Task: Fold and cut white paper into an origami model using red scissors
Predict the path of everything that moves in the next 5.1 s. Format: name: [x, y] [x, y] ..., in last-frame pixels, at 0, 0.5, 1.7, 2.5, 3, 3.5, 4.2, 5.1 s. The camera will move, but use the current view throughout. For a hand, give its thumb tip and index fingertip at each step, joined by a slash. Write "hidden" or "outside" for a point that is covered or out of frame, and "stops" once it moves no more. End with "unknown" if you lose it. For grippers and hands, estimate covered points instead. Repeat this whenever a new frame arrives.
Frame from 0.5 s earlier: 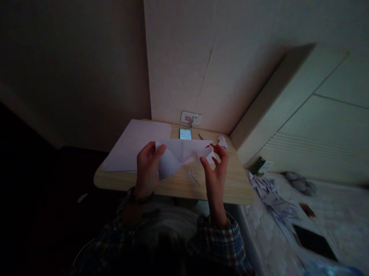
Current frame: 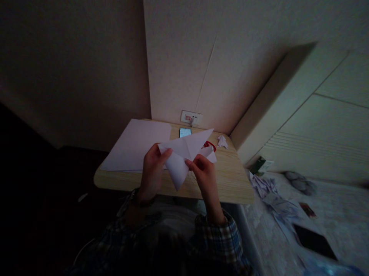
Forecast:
creased white origami paper: [182, 153] [182, 155] [180, 160] [187, 159] [194, 156] [186, 160] [185, 162] [179, 168]
left hand: [174, 149]/[169, 150] [176, 152]/[168, 151] [183, 164]/[179, 162] [184, 165]/[181, 163] [175, 164]/[172, 167] [182, 162]/[178, 166] [179, 153]/[179, 154] [175, 146]/[172, 145]
right hand: [185, 161]/[189, 167] [192, 159]/[191, 159] [192, 160]/[190, 165] [196, 158]/[196, 165] [205, 156]/[205, 162] [195, 160]/[194, 167] [195, 159]/[194, 168] [189, 164]/[188, 171]

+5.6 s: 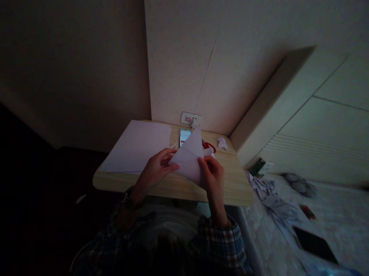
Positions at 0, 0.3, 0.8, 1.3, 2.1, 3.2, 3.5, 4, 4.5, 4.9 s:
creased white origami paper: [190, 158] [189, 157] [187, 167] [190, 175] [189, 170] [179, 167] [174, 166] [163, 153] [161, 145] [157, 139]
red-handled scissors: [206, 145] [206, 145] [206, 145] [206, 145] [206, 145] [206, 145] [206, 145] [204, 144] [213, 130] [212, 130]
left hand: [182, 166]/[178, 154] [178, 159]/[173, 154] [175, 157]/[175, 153] [179, 166]/[183, 157] [177, 164]/[178, 159] [170, 154]/[168, 157] [166, 152]/[161, 151] [153, 149]/[153, 151] [155, 146]/[154, 141] [158, 149]/[150, 137]
right hand: [199, 158]/[198, 163] [205, 158]/[199, 166] [198, 165]/[208, 142] [206, 157]/[204, 156] [204, 154]/[206, 159] [203, 154]/[201, 152] [195, 145]/[192, 156] [207, 146]/[209, 146] [210, 131]/[212, 129] [213, 126]/[208, 133]

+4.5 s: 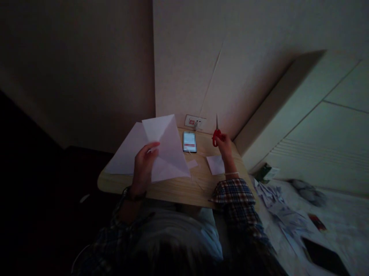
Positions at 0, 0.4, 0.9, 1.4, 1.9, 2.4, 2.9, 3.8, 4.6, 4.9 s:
creased white origami paper: [165, 149] [162, 143] [161, 142] [159, 140] [160, 137] [159, 134] [160, 136] [167, 143] stops
red-handled scissors: [217, 133] [218, 134] [206, 163] [197, 185] [191, 189] [182, 191] [189, 185] [194, 183] stops
left hand: [160, 150]/[159, 145] [163, 153]/[155, 140] [163, 153]/[153, 138] [163, 151]/[152, 136] [163, 149]/[152, 134] [164, 146]/[151, 133] [165, 148]/[153, 134] [165, 151]/[160, 136] [169, 154]/[159, 135] [170, 156]/[160, 136]
right hand: [215, 134]/[217, 133] [219, 131]/[213, 138] [218, 160]/[204, 167] [213, 180]/[197, 201] [210, 186]/[188, 202] [198, 185]/[182, 207] [205, 180]/[185, 196] [210, 178]/[187, 190] [209, 177]/[187, 190] [212, 176]/[188, 188]

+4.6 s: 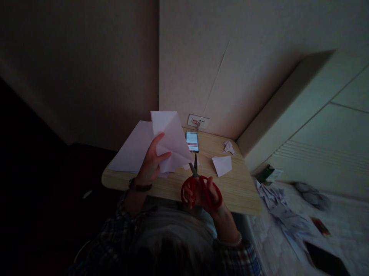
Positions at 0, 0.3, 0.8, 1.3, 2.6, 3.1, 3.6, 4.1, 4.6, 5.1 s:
creased white origami paper: [171, 143] [172, 143] [178, 146] [181, 146] [185, 147] [184, 147] stops
red-handled scissors: [197, 180] [199, 180] [201, 181] [200, 174] [205, 172] [204, 174] stops
left hand: [172, 153]/[163, 134] [173, 154]/[164, 134] [179, 160]/[175, 141] [183, 154]/[178, 142] [187, 155]/[183, 142] [186, 156]/[182, 143] [184, 157]/[181, 143] stops
right hand: [212, 176]/[189, 188] [215, 175]/[191, 186] [215, 178]/[196, 191] [214, 171]/[195, 185] [217, 168]/[199, 179] [216, 170]/[199, 181] [215, 172]/[199, 186] [217, 173]/[197, 184] stops

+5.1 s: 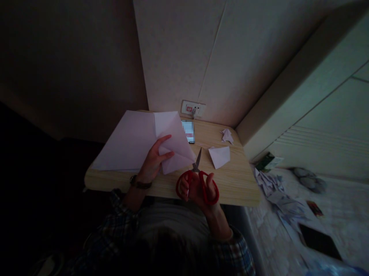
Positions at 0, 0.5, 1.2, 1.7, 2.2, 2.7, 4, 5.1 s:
right hand: [213, 171]/[190, 182] [218, 173]/[192, 188] [217, 173]/[191, 185] [218, 174]/[194, 190] [219, 174]/[193, 189] [219, 177]/[190, 191] [220, 173]/[189, 187] [221, 173]/[191, 187]

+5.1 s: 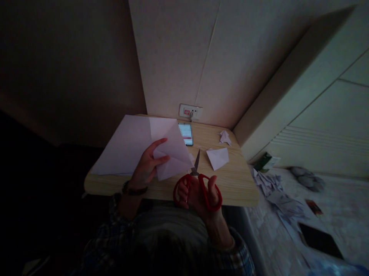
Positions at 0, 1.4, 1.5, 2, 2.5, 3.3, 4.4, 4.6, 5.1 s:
creased white origami paper: [170, 148] [171, 148] [171, 149] [172, 148] [173, 149] [172, 150] [166, 161] [164, 144] [165, 137]
red-handled scissors: [195, 178] [195, 178] [195, 178] [197, 180] [197, 179] [217, 169] [217, 152] [215, 152] [212, 160]
left hand: [172, 157]/[166, 139] [172, 158]/[166, 138] [173, 159]/[167, 139] [173, 159]/[167, 138] [174, 160]/[168, 139] [171, 163]/[169, 141] [163, 152]/[165, 147] [162, 146]/[161, 144] [155, 140]/[151, 146]
right hand: [216, 174]/[188, 188] [217, 174]/[190, 190] [217, 174]/[191, 190] [222, 178]/[190, 194] [220, 175]/[186, 188] [225, 173]/[204, 172] [207, 156]/[205, 154] [207, 157]/[204, 155] [211, 162]/[200, 163]

